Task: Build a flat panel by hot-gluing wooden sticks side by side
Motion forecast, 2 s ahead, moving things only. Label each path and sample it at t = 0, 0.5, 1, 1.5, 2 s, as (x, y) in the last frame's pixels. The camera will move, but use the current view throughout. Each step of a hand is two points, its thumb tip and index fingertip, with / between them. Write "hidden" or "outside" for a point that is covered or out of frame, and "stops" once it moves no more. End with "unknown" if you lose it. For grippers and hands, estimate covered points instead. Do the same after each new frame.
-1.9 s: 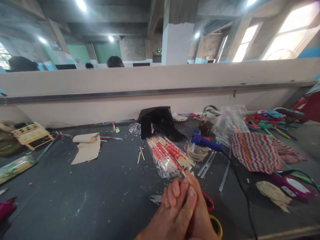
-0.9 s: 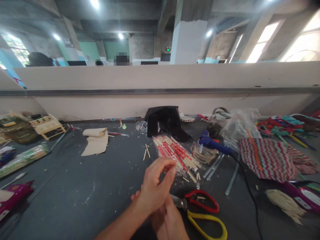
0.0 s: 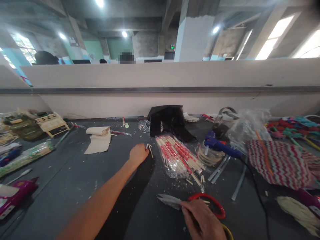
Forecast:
left hand: (147, 150)/(143, 150) (152, 145)/(148, 143) (147, 147)/(144, 147) (145, 147)/(142, 147) (143, 151)/(141, 148)

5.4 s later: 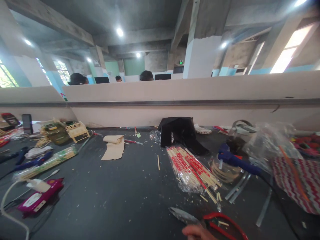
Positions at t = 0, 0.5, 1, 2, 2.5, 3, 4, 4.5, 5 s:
short wooden stick: (158, 162) (158, 162) (158, 162) (158, 162) (158, 162) (155, 163) (151, 164) stops

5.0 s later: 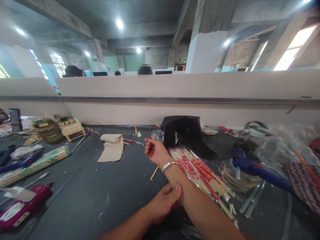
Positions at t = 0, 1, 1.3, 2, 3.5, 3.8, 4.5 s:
left hand: (179, 184)/(192, 189) (185, 197)/(192, 192) (188, 203)/(193, 195) (185, 195)/(189, 189) (174, 178)/(173, 178) (172, 182)/(173, 181) (168, 171)/(170, 176)
right hand: (148, 137)/(145, 139) (150, 139)/(147, 141) (151, 139)/(148, 141) (156, 134)/(153, 136) (181, 183)/(180, 192) (165, 206)/(157, 202) (204, 162)/(203, 174)

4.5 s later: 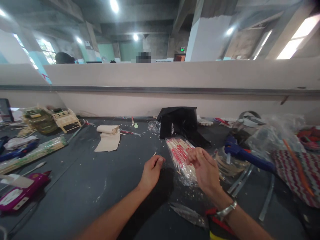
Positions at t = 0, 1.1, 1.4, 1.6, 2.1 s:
left hand: (163, 159)/(165, 163) (143, 146)/(151, 151) (143, 145)/(154, 140) (149, 148)/(162, 142) (156, 155)/(166, 153)
right hand: (197, 149)/(196, 160) (173, 167)/(177, 172) (182, 156)/(177, 161) (178, 156)/(175, 157) (176, 160)/(175, 165)

